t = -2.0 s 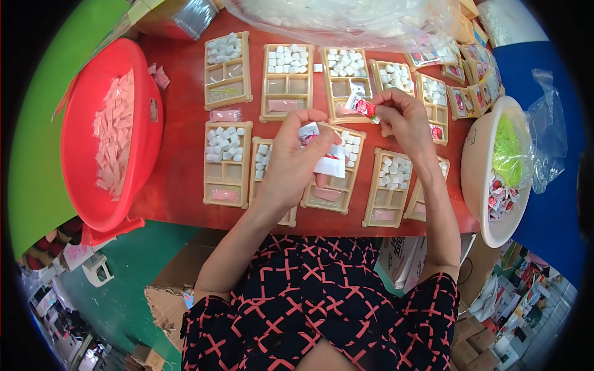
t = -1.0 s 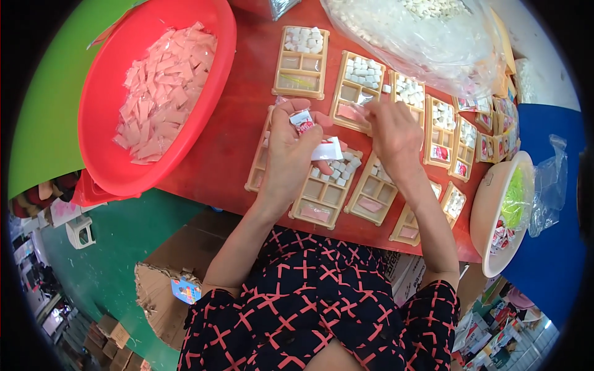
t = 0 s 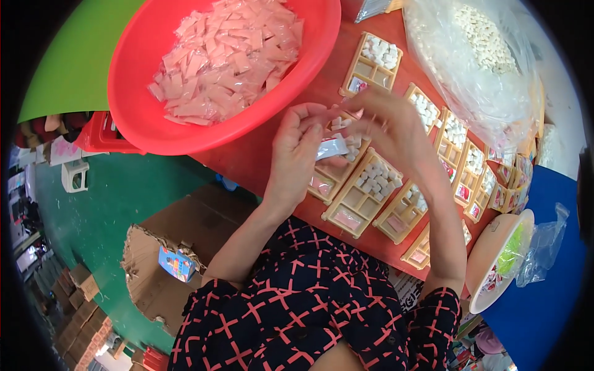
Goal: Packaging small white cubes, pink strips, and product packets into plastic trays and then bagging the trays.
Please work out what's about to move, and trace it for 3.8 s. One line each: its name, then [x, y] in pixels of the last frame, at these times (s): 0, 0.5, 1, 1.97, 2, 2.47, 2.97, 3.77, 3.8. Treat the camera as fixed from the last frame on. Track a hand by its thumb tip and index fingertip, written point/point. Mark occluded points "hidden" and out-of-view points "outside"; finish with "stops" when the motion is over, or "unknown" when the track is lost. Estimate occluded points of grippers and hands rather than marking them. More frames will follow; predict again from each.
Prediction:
strawberry packet: [358, 86] [358, 86] [358, 86] [375, 87] [377, 87] [376, 88] [375, 91] [372, 86] [373, 87]
strawberry packet: [332, 147] [340, 172] [329, 194] [324, 183] stops
strawberry packet: [333, 173] [286, 169] [281, 192] hidden hidden hidden hidden hidden hidden
wrapped pink strip: [358, 108] [358, 108] [358, 108] [358, 108] [358, 108] [405, 84] [394, 84] [387, 84] [388, 84]
left hand: [317, 121]/[323, 108] [287, 157]/[286, 131] [274, 177]/[275, 159] [361, 82]/[367, 75] [360, 81]/[366, 75] [355, 72]/[357, 72] [355, 82]/[359, 75] stops
right hand: [358, 117]/[350, 103] [350, 182]/[356, 178] [336, 203]/[336, 190] [377, 114]/[378, 112] [378, 115]/[379, 113] [412, 92]/[417, 90] [405, 90]/[409, 86] [400, 95]/[402, 90] [398, 95]/[401, 88]

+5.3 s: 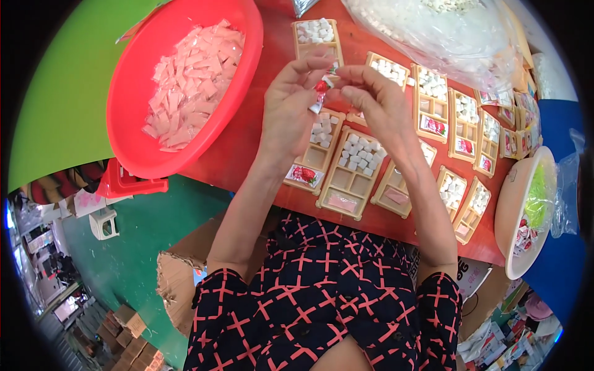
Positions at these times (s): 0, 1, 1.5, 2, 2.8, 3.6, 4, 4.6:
strawberry packet: [324, 87] [342, 203] [337, 198] hidden hidden hidden hidden [337, 199]
strawberry packet: hidden hidden hidden hidden hidden hidden [532, 221] [461, 229]
strawberry packet: hidden hidden hidden hidden hidden [535, 214] [527, 217] [444, 202]
left hand: [321, 92]/[330, 64] [303, 183]/[312, 172] [300, 182]/[309, 168] [446, 193]/[466, 197] [519, 212]/[522, 209] [531, 225]/[532, 217] [530, 211]/[533, 205] [443, 191]/[443, 183]
right hand: [349, 87]/[341, 72] [356, 199]/[360, 198] [348, 203]/[351, 201] [518, 252]/[523, 248] [527, 233]/[527, 229] [534, 221]/[534, 215] [534, 228]/[536, 224] [464, 243]/[470, 236]

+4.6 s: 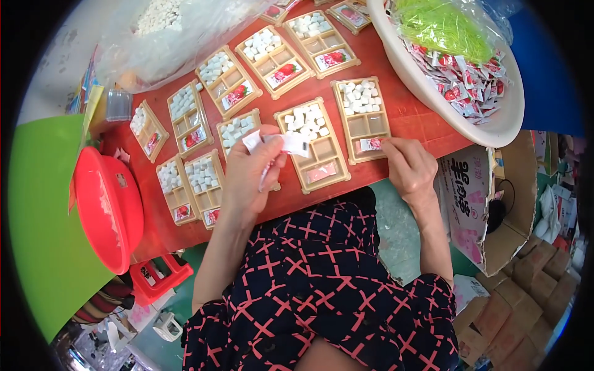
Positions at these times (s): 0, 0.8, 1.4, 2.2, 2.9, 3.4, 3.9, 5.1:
strawberry packet: [373, 144] [387, 142] stops
strawberry packet: [293, 145] [324, 166] [322, 155] [322, 155] [316, 168] stops
strawberry packet: [266, 172] [255, 187] [261, 184] [253, 183] stops
strawberry packet: [252, 141] [242, 150] [237, 169] [230, 203] [259, 192] [247, 196] [253, 191] [248, 196]
left hand: [276, 139]/[277, 130] [252, 151]/[268, 141] [256, 163]/[245, 152] [242, 197]/[239, 186] [257, 189]/[257, 176] [250, 193]/[243, 181] [255, 192]/[246, 178] [247, 193]/[242, 185]
right hand: [395, 153]/[389, 141] [344, 170]/[335, 162] [283, 187]/[280, 168] [313, 163]/[305, 156] [332, 161]/[327, 155] [277, 182]/[270, 171] [280, 181]/[272, 166] [282, 170]/[276, 169]

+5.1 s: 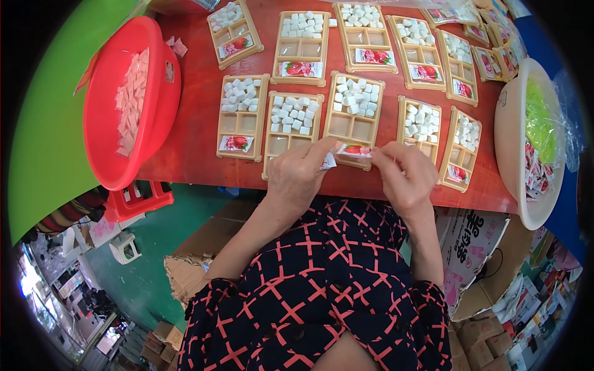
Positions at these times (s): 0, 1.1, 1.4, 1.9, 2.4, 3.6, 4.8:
strawberry packet: [355, 151] [343, 145] stops
colourful label sheet with yellow backing: outside outside outside [102, 22] hidden hidden hidden
stack of clear plastic lids: hidden hidden hidden hidden outside outside [329, 78]
left hand: [327, 157]/[330, 146] [412, 171]/[416, 163] [376, 122]/[378, 112] [259, 82]/[266, 72] [245, 81]/[252, 74] [208, 19]/[219, 9] [291, 116]/[282, 92]
right hand: [383, 155]/[384, 152] [541, 171]/[543, 167] [415, 23]/[412, 13] outside unknown

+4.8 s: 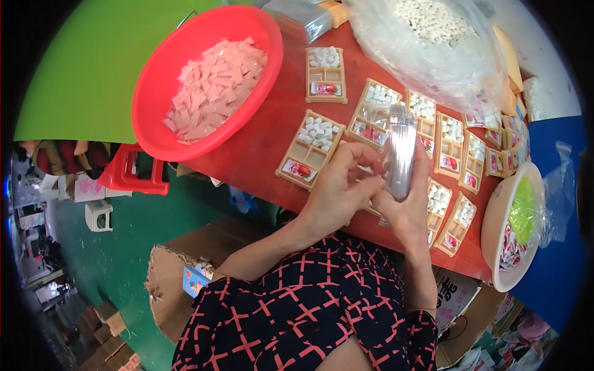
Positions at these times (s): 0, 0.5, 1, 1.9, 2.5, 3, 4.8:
stack of clear plastic lids: [399, 156] [435, 187] [444, 188] [397, 180] [402, 179] [396, 175] hidden
clear plastic lid: [382, 158] [310, 152] [296, 147] [294, 142] stops
clear plastic lid: hidden hidden hidden [392, 171] [391, 169] [379, 152] [340, 178]
beige tray with white cubes: [310, 150] [310, 150] [298, 146] [294, 142] stops
left hand: [371, 174]/[369, 154] [300, 157]/[286, 128] [316, 156]/[320, 126] [397, 183]/[397, 178] [400, 179]/[399, 178] [373, 174]/[373, 162] [359, 207]/[367, 165]
right hand: [376, 186]/[406, 141] [424, 203]/[433, 176] [432, 209]/[442, 176] [379, 214]/[396, 157] [401, 216]/[391, 161] [373, 202]/[414, 158] unknown

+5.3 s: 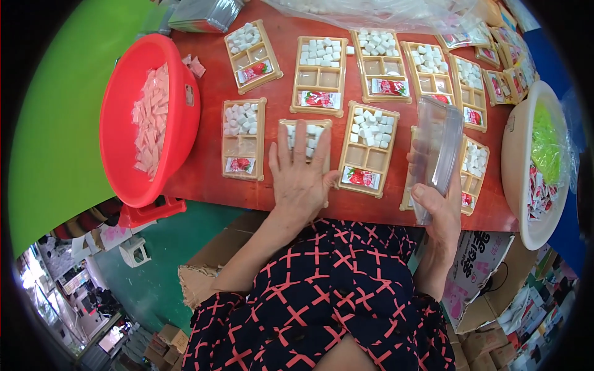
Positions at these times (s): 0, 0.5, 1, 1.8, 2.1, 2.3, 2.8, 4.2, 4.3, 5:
stack of clear plastic lids: [435, 158] [421, 158] [415, 163] [473, 180] [482, 183] [472, 190] [467, 189] [459, 185] [457, 184] [442, 180]
clear plastic lid: hidden hidden hidden [483, 186] [484, 198] [431, 199] [365, 150] [369, 146] [374, 151] [372, 151]
left hand: [340, 172]/[329, 133] [348, 166]/[332, 128] [409, 169]/[410, 165] [476, 188]/[474, 188] [466, 205]/[460, 191] [413, 178]/[408, 156] [345, 135]/[336, 118] [377, 144]/[371, 108] [384, 145]/[382, 113] [443, 180]/[443, 182]
right hand: [417, 184]/[432, 138] [404, 192]/[418, 134] [397, 211]/[411, 133] [478, 217]/[457, 155] [458, 218]/[476, 158] [446, 211]/[475, 167] [455, 214]/[462, 170] [450, 217]/[452, 161] [447, 213]/[450, 158] [434, 223]/[433, 155]

